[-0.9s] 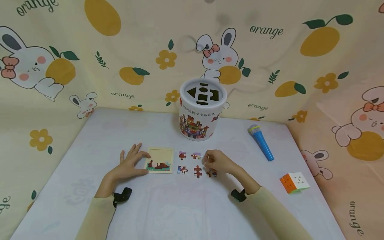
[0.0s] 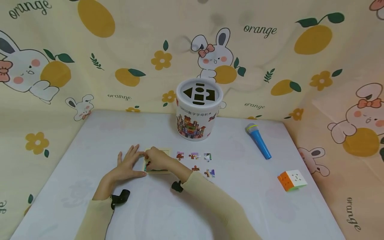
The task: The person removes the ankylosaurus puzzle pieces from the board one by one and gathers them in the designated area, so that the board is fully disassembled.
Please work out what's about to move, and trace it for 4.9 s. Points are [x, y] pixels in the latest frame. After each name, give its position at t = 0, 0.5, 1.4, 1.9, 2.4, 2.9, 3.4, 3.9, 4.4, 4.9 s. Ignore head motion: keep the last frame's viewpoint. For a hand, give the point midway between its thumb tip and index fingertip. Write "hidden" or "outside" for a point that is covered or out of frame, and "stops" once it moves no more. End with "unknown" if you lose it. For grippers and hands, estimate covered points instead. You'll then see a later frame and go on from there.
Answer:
teal puzzle piece with dinosaur tail: [147, 167] [147, 167] [148, 167] [151, 160] [164, 171] [173, 183] [178, 187] stops
right hand: [150, 165] [150, 167] [150, 164] [155, 155] [168, 167] [177, 180] [181, 184] [181, 184] [181, 181] [168, 169]

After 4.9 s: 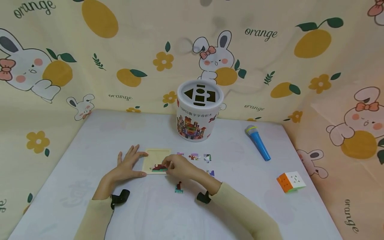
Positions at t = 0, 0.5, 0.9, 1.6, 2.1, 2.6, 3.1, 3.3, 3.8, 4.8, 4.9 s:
red and teal puzzle piece with dinosaur belly: [158, 168] [156, 168] [156, 168] [154, 168] [155, 168] [156, 166] [157, 166] [157, 166] [163, 163] [196, 186] [199, 187]
right hand: [168, 169] [158, 166] [156, 165] [158, 168] [158, 167] [159, 167] [160, 165] [160, 164] [167, 159] [199, 181] [200, 182]

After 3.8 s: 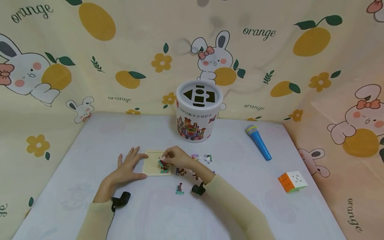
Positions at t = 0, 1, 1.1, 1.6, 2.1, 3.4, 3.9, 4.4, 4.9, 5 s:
red and teal puzzle piece with dinosaur belly: [163, 164] [197, 187] [199, 188] [198, 190] [197, 190] hidden hidden [197, 189] stops
teal corner puzzle piece with brown patch: [165, 171] [165, 171] [165, 171] [165, 171] [165, 171] [164, 169] [164, 169] [164, 169] [168, 169] [173, 170]
right hand: [167, 160] [199, 182] [201, 183] [200, 186] [200, 184] [165, 168] [165, 170] [166, 168] [171, 166] [176, 166]

